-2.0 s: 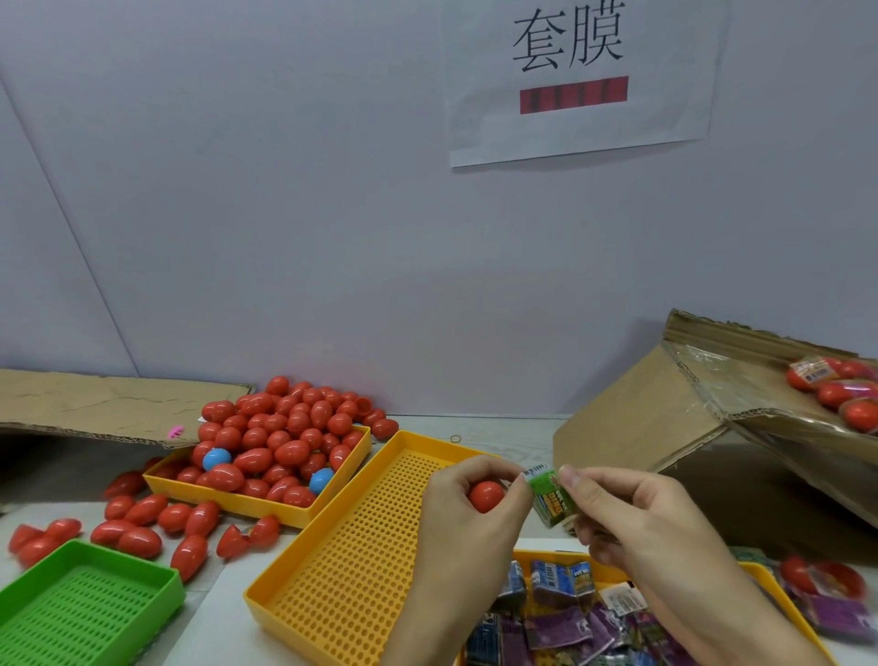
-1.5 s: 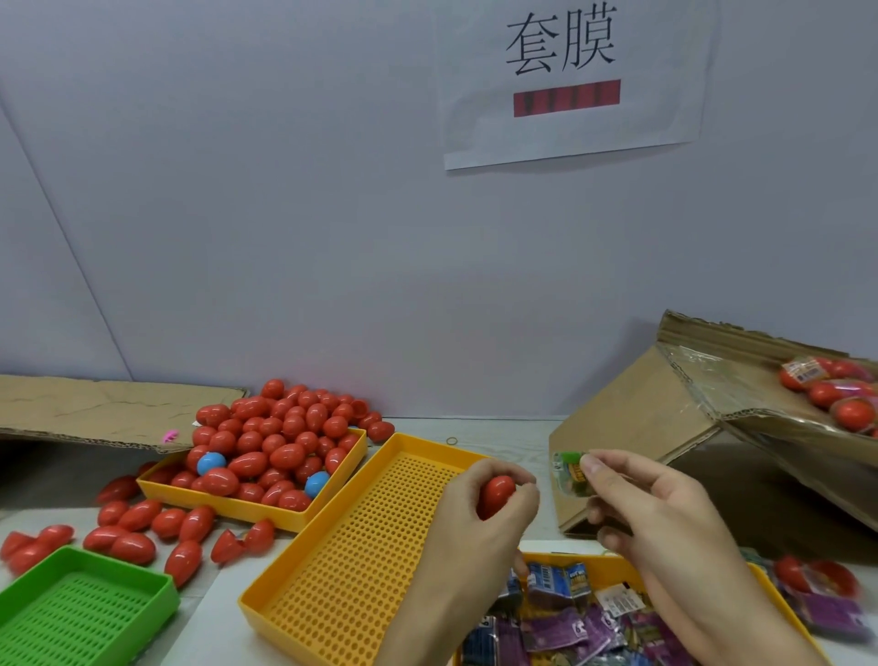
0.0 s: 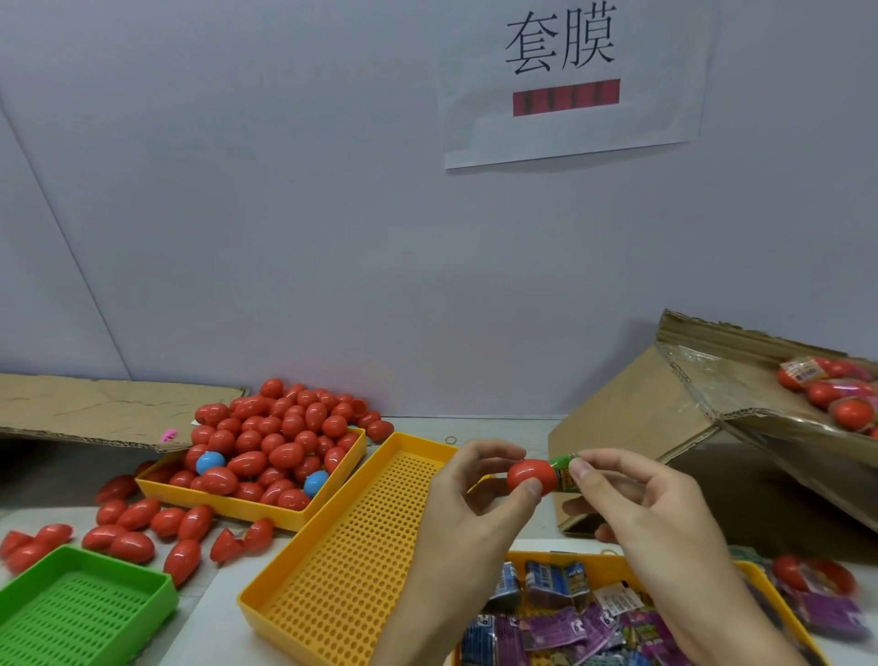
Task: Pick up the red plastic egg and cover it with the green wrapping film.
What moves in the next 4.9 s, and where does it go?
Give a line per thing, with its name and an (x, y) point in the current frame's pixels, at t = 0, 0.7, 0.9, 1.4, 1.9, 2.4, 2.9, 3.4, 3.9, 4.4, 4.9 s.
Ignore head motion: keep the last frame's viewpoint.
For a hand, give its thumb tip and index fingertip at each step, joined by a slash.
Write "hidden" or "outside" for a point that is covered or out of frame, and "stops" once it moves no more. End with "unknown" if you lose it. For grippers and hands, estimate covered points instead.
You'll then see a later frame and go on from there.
green wrapping film: (564, 471) (558, 466) (558, 467) (554, 460) (546, 463) (547, 459) (556, 472) (561, 477) (558, 479) (551, 467) (536, 464)
left hand: (543, 480)/(532, 455) (541, 472)/(534, 459) (546, 473)/(540, 465) (543, 465)/(539, 457) (545, 472)/(539, 460) (557, 476)/(537, 455) (557, 493)/(541, 464) (559, 498)/(545, 462) (560, 500)/(543, 456) (554, 483)/(549, 459) (528, 463)/(527, 468)
right hand: (573, 459)/(565, 455) (569, 466)/(565, 458) (568, 468)/(564, 460) (565, 466)/(562, 452) (565, 476)/(553, 455) (557, 472)/(554, 460) (574, 469)/(558, 464) (579, 466)/(563, 462) (570, 473)/(558, 468) (555, 482)/(557, 434) (499, 527)/(521, 431)

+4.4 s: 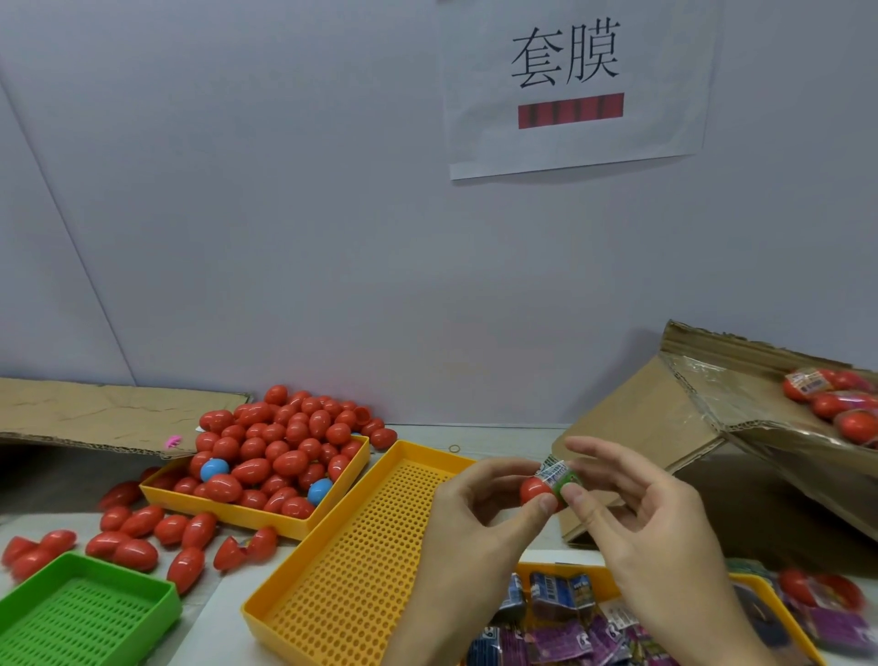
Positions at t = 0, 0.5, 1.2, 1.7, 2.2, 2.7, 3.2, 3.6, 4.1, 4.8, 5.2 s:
red plastic egg: (543, 490) (540, 490) (543, 500) (535, 498) (537, 504) (541, 490) (538, 492) (546, 494) (507, 476) (494, 464) (487, 467)
green wrapping film: (557, 478) (542, 475) (542, 488) (537, 490) (534, 495) (543, 490) (540, 486) (547, 491) (507, 469) (494, 467) (487, 467)
left hand: (560, 494)/(555, 471) (534, 474)/(533, 479) (549, 475)/(571, 513) (518, 462)/(562, 485) (539, 470)/(560, 516) (537, 458)/(576, 513) (521, 466)/(558, 496) (534, 473)/(562, 499) (484, 468)/(529, 481) (534, 474)/(493, 455) (529, 476)/(492, 456)
right hand: (560, 493)/(563, 445) (505, 538)/(527, 442) (525, 530)/(533, 448) (521, 542)/(526, 453) (514, 535)/(520, 452) (522, 530)/(528, 453) (518, 525)/(523, 453) (521, 523)/(535, 448) (529, 510)/(538, 440) (524, 509)/(537, 445) (524, 510)/(535, 447)

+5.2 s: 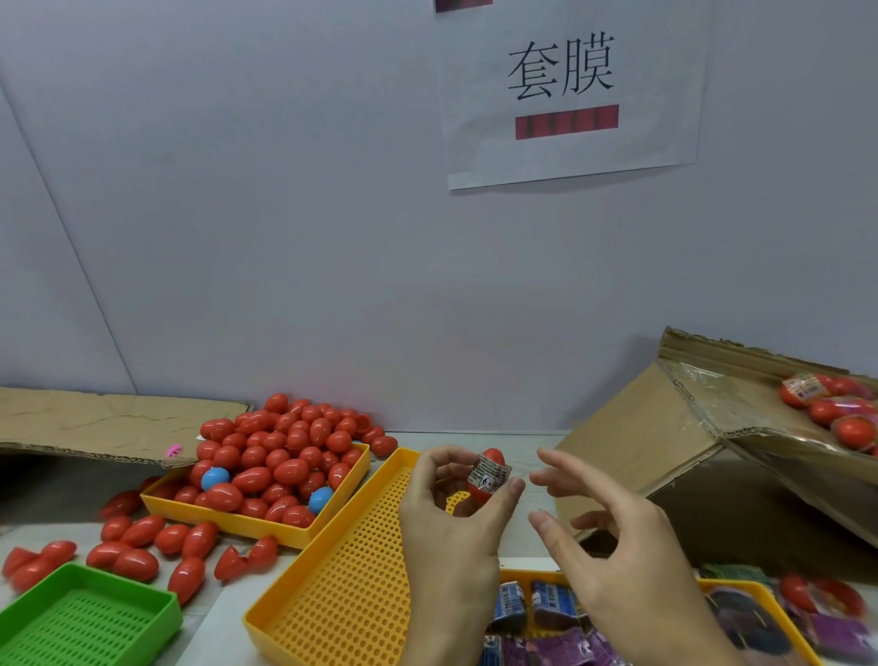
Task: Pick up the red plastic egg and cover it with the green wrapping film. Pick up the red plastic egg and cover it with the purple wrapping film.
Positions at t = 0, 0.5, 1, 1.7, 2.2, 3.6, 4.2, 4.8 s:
red plastic egg: (487, 475) (499, 469) (504, 471) (484, 474) (770, 381) stops
green wrapping film: (487, 475) (498, 469) (506, 462) (486, 467) (782, 379) stops
red plastic egg: (384, 446) (384, 446) (384, 446) (384, 446) (384, 446) hidden (509, 432) (477, 503)
left hand: (529, 483)/(492, 464) (528, 468)/(494, 458) (484, 447)/(515, 467) (499, 468)/(492, 475) (705, 370)/(670, 368) (383, 424)/(397, 413) (533, 435)/(526, 403) (496, 518)/(484, 484)

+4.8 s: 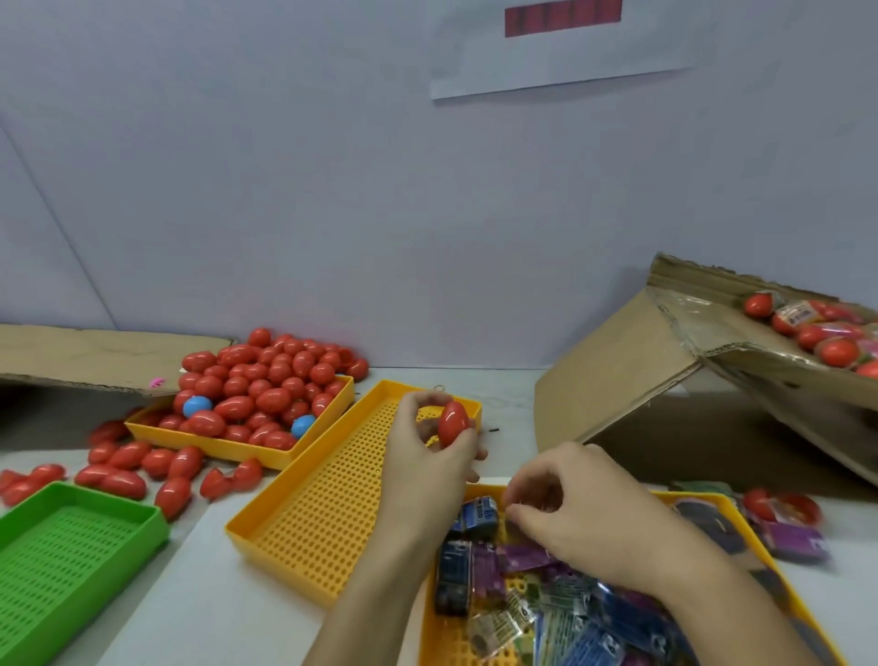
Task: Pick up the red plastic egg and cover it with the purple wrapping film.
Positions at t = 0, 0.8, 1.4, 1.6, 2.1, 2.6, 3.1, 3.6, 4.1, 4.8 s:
red plastic egg: (453, 424) (459, 425) (463, 416) (468, 417) (469, 407) (454, 398) (453, 387) (438, 383) (450, 391) (441, 415)
purple wrapping film: (525, 558) (511, 554) (501, 558) (503, 561) (502, 561) (502, 560) (502, 562) (502, 563) (503, 560) (511, 474)
left hand: (471, 437)/(460, 404) (481, 429)/(461, 399) (498, 423)/(475, 393) (500, 427)/(479, 396) (523, 417)/(472, 397) (507, 394)/(454, 390) (441, 372)/(473, 381) (429, 378)/(484, 384) (453, 384)/(468, 385) (464, 417)/(446, 404)
right hand: (501, 500)/(497, 512) (501, 533)/(504, 543) (502, 569)/(506, 575) (501, 569)/(508, 575) (501, 568)/(504, 578) (501, 569)/(504, 574) (498, 570)/(505, 575) (498, 571)/(503, 574) (493, 557)/(498, 565) (498, 473)/(492, 447)

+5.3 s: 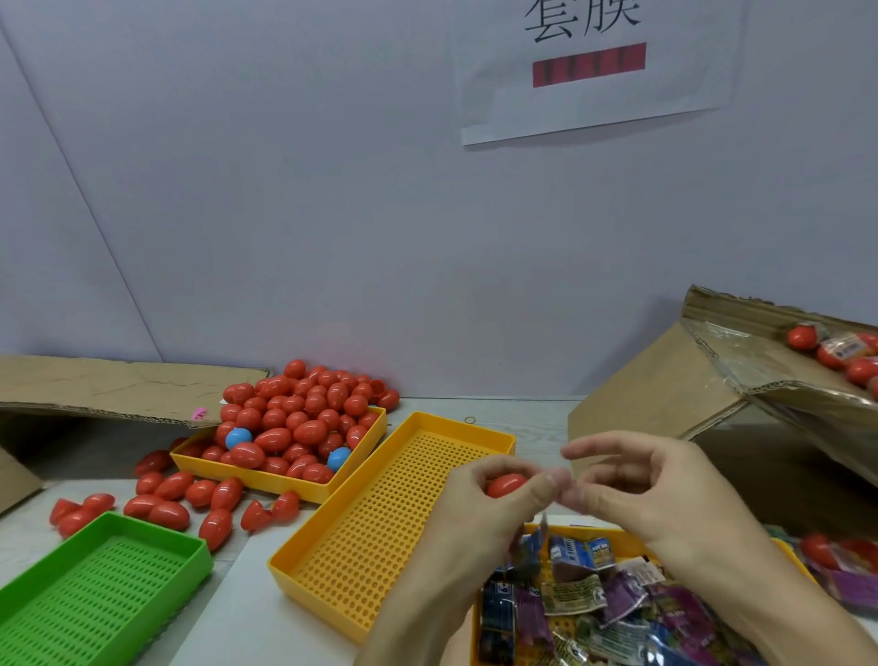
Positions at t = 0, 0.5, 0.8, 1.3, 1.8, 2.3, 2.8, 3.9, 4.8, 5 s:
red plastic egg: (506, 486) (511, 485) (510, 480) (513, 493) (493, 469) (498, 472) (502, 484) (514, 491) (505, 504) (510, 507)
purple wrapping film: (565, 483) (573, 464) (572, 459) (571, 488) (558, 465) (564, 471) (562, 503) (566, 516) (538, 514) (536, 520)
left hand: (579, 475)/(563, 484) (585, 479)/(573, 463) (585, 477)/(566, 481) (577, 492)/(568, 510) (552, 457)/(557, 474) (552, 460)/(554, 475) (562, 477)/(555, 494) (565, 475)/(556, 475) (547, 458)/(543, 458) (551, 462)/(546, 469)
right hand: (553, 494)/(555, 456) (583, 466)/(572, 434) (591, 462)/(583, 428) (572, 471)/(547, 417) (558, 463)/(553, 403) (566, 461)/(558, 402) (579, 448)/(541, 426) (560, 472)/(534, 514) (549, 478)/(522, 508) (546, 506)/(521, 511)

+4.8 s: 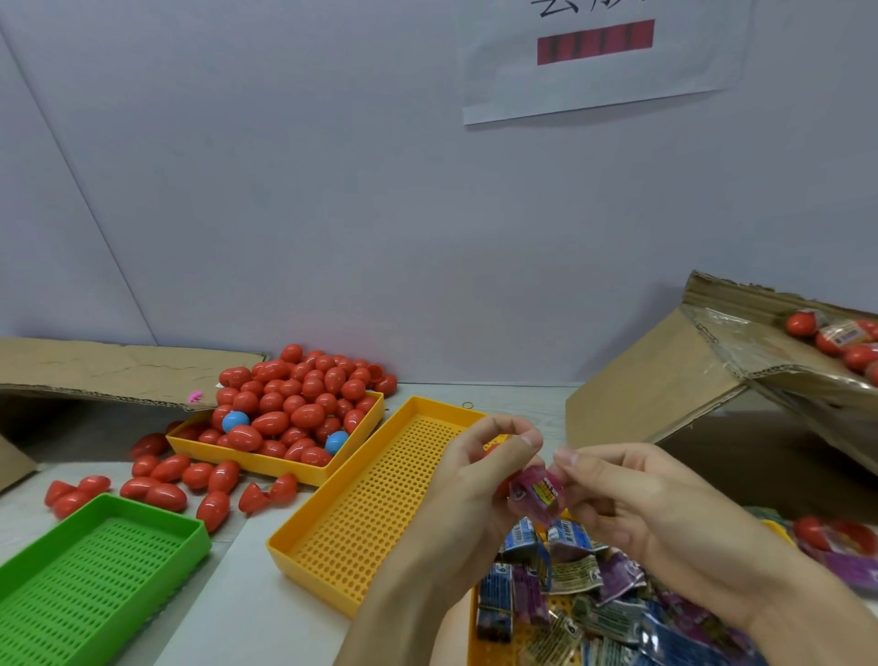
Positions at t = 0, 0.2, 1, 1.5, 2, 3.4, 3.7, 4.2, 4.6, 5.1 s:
red plastic egg: (505, 485) (510, 488) (526, 431) (548, 448) (549, 455) (549, 455) (546, 454) (544, 461) stops
purple wrapping film: (538, 494) (536, 500) (591, 423) (569, 429) (556, 432) (572, 444) (569, 446) (565, 448) (563, 450) (556, 446)
left hand: (548, 439)/(543, 440) (551, 444)/(546, 451) (540, 426)/(535, 421) (552, 435)/(557, 434) (556, 449)/(565, 441) (586, 462)/(576, 436) (582, 461)/(571, 440) (582, 464)/(577, 449) (579, 467)/(575, 446) (575, 454)/(563, 432)
right hand: (550, 459)/(522, 489) (546, 487)/(521, 492) (599, 410)/(593, 405) (586, 418)/(568, 420) (574, 427)/(560, 417) (575, 429)/(562, 427) (579, 439)/(560, 423) (571, 439)/(561, 439) (566, 444)/(558, 440) (561, 442)/(558, 449)

